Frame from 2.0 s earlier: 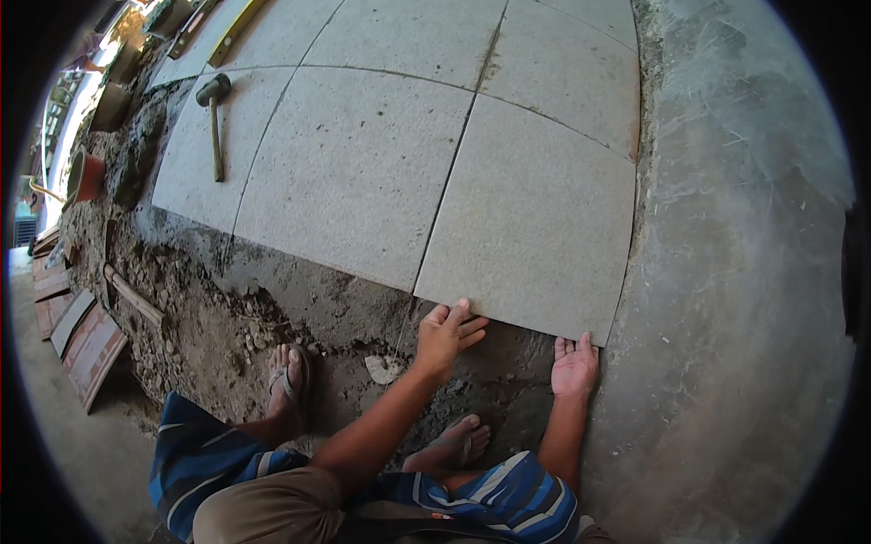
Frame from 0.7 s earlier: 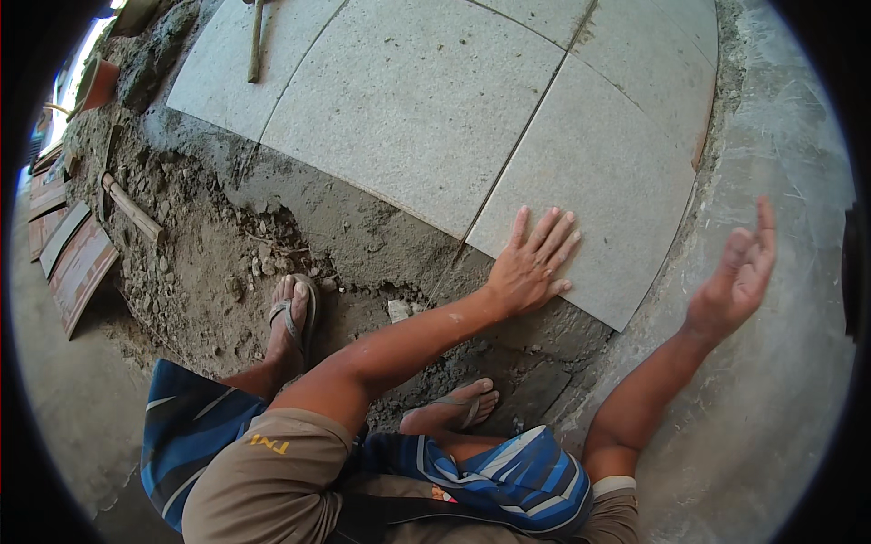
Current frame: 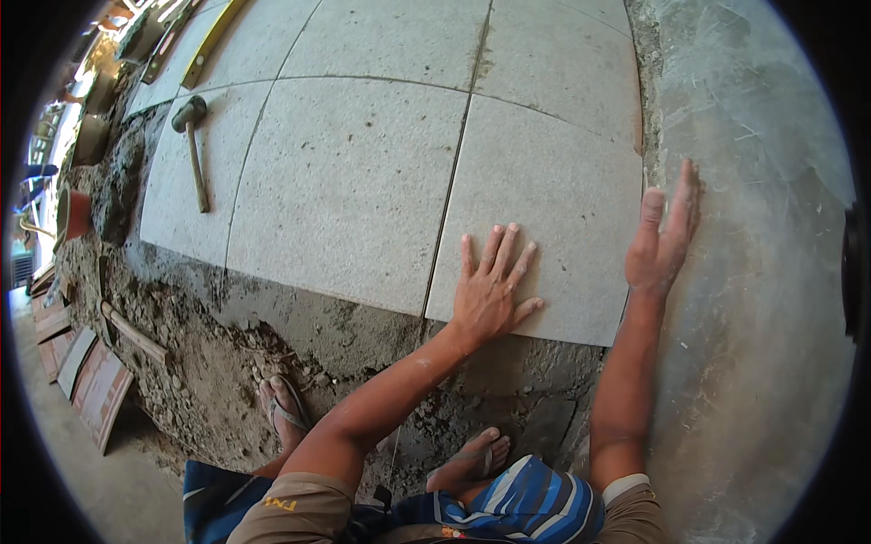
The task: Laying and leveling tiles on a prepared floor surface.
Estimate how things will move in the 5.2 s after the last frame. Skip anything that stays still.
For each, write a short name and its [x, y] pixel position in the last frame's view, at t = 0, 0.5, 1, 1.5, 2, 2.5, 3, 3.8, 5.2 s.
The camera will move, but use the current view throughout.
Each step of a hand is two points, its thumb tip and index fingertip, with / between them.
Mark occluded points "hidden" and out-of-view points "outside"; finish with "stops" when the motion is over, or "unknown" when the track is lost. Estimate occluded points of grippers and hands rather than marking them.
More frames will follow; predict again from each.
rubber mallet with wooden handle: [192, 139] [192, 139] [192, 127] [546, 242] [692, 389] [610, 286] [603, 250] [617, 267] [587, 331]
left hand: [542, 304]/[532, 246] [461, 254]/[446, 194] [207, 141]/[198, 154] [442, 318]/[462, 313] unknown
right hand: [649, 192]/[688, 161] [520, 267]/[556, 232] [499, 387]/[527, 357] [447, 292]/[454, 280] [619, 376]/[609, 354] [558, 333]/[554, 333] [576, 299]/[570, 305] [585, 318]/[578, 323] [544, 382]/[537, 377]

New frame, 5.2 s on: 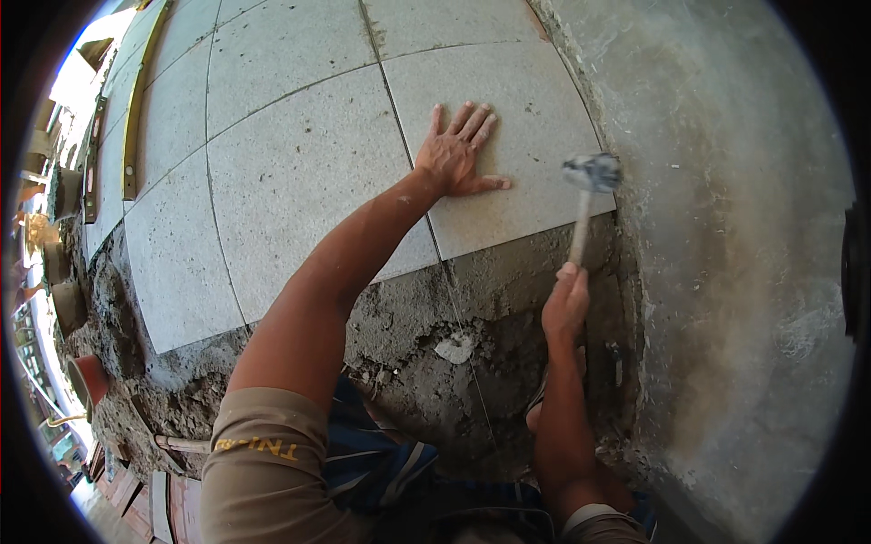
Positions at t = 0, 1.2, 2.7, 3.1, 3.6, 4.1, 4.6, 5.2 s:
rubber mallet with wooden handle: [587, 200] [606, 146] [565, 113] [581, 94] [570, 100] [550, 111] [571, 87] [573, 81]
right hand: [577, 268]/[570, 270] [567, 204]/[564, 212] [569, 168]/[570, 180] [566, 164]/[567, 177] [567, 166]/[572, 182] [561, 173]/[564, 187] [570, 159]/[564, 167] [560, 157]/[560, 169]

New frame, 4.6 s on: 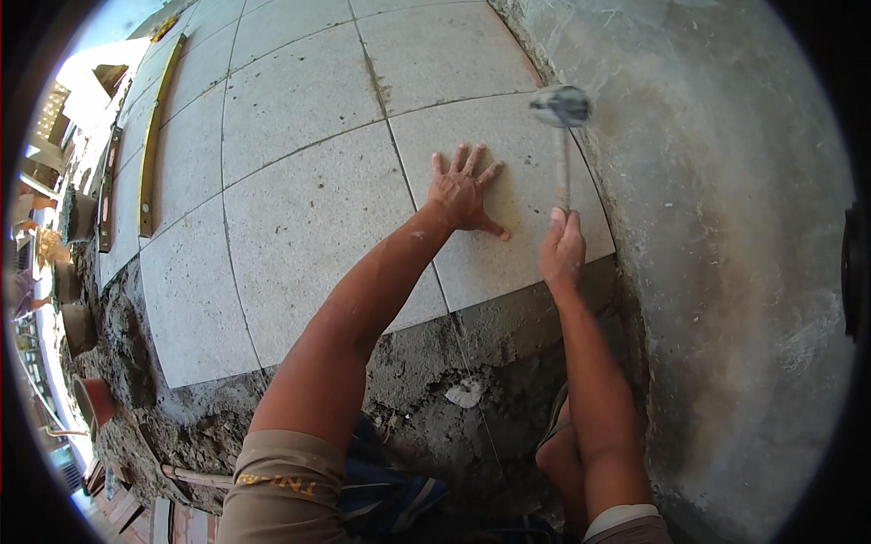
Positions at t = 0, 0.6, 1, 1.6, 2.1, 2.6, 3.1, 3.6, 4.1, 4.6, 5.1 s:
rubber mallet with wooden handle: [562, 136] [563, 131] [548, 132] [539, 115] [529, 117] [650, 263] [585, 227] [549, 253] [541, 263] [599, 275] [594, 269]
right hand: [564, 207]/[560, 214] [554, 207]/[556, 217] [548, 210]/[553, 221] [537, 196]/[542, 207] [540, 193]/[543, 208] [588, 325]/[568, 319] [561, 317]/[553, 316] [545, 329]/[546, 333] [548, 335]/[546, 336] [563, 340]/[553, 341] [556, 348]/[552, 348]

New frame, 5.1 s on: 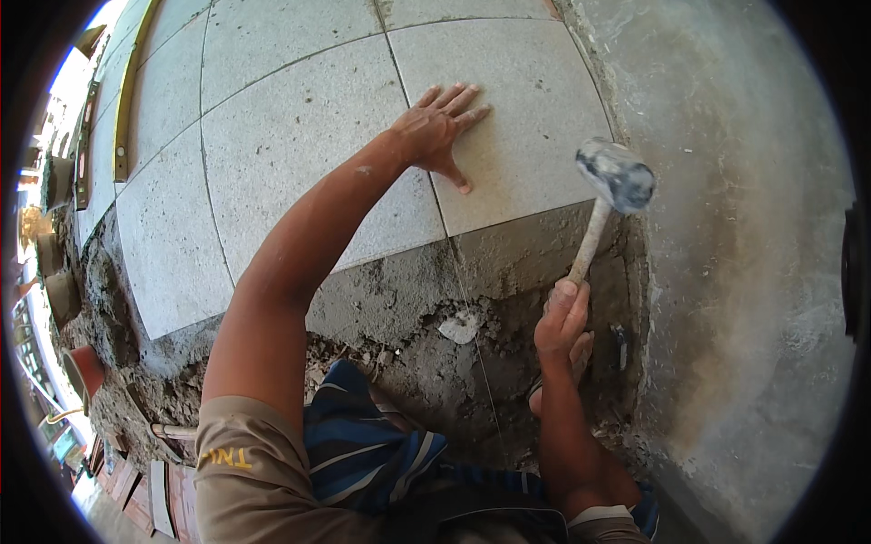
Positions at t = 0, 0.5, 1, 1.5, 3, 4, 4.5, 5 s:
rubber mallet with wooden handle: [603, 205] [562, 212] [553, 162] [603, 198] [822, 127] [593, 68] [561, 80] [655, 117]
left hand: [458, 190]/[490, 106] [457, 195]/[485, 111] [457, 191]/[485, 106] [460, 195]/[486, 109] [465, 169]/[493, 100] [487, 176]/[506, 109] [493, 178]/[508, 103] [499, 176]/[512, 101]
right hand: [560, 285]/[554, 285] [543, 285]/[541, 289] [550, 242]/[550, 249] [558, 272]/[550, 275] [790, 115]/[743, 106] [569, 152]/[554, 163] [573, 135]/[573, 149] [615, 191]/[599, 194]

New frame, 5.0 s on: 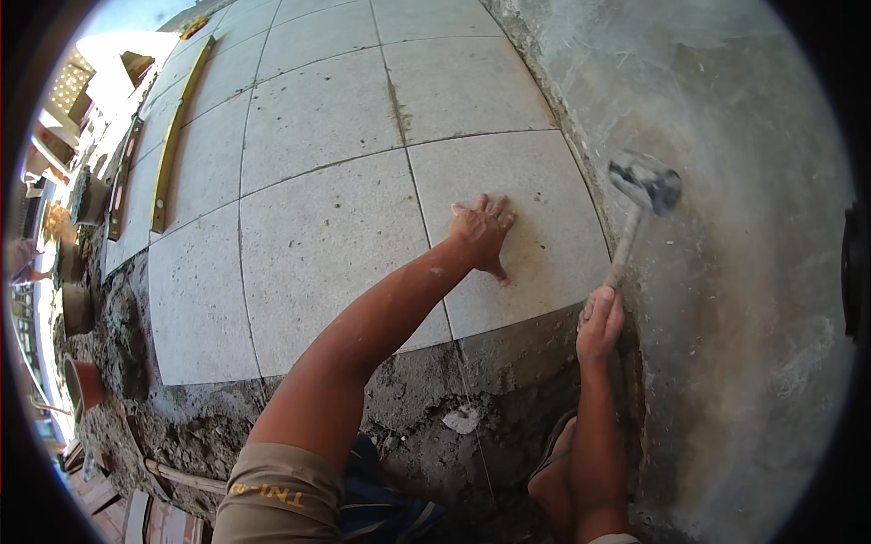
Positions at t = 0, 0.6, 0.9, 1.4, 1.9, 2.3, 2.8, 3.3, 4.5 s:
rubber mallet with wooden handle: [636, 212] [576, 221] [612, 175] [599, 173] [594, 284] [575, 298] [611, 263] [611, 275] [621, 267]
right hand: [601, 288]/[588, 292] [573, 280]/[572, 291] [592, 233]/[588, 240] [586, 241]/[582, 251] [573, 338]/[571, 343] [565, 355]/[565, 356] [581, 340]/[568, 343] [580, 347]/[570, 353] [594, 333]/[590, 335]

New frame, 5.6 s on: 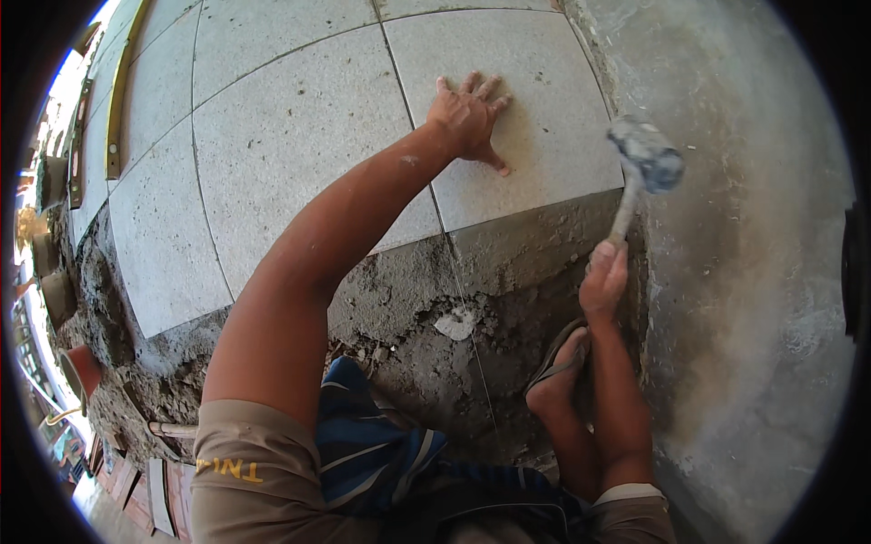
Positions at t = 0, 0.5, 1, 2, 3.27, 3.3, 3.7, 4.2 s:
rubber mallet with wooden handle: [634, 182] [588, 98] [621, 84] [589, 74] [547, 76] [551, 72] [611, 75] [613, 89]
right hand: [606, 245]/[597, 250] [581, 166]/[587, 179] [608, 145]/[602, 152] [585, 130]/[584, 146] [567, 132]/[572, 149] [561, 134]/[568, 152] [596, 145]/[582, 155] [602, 164]/[586, 177]

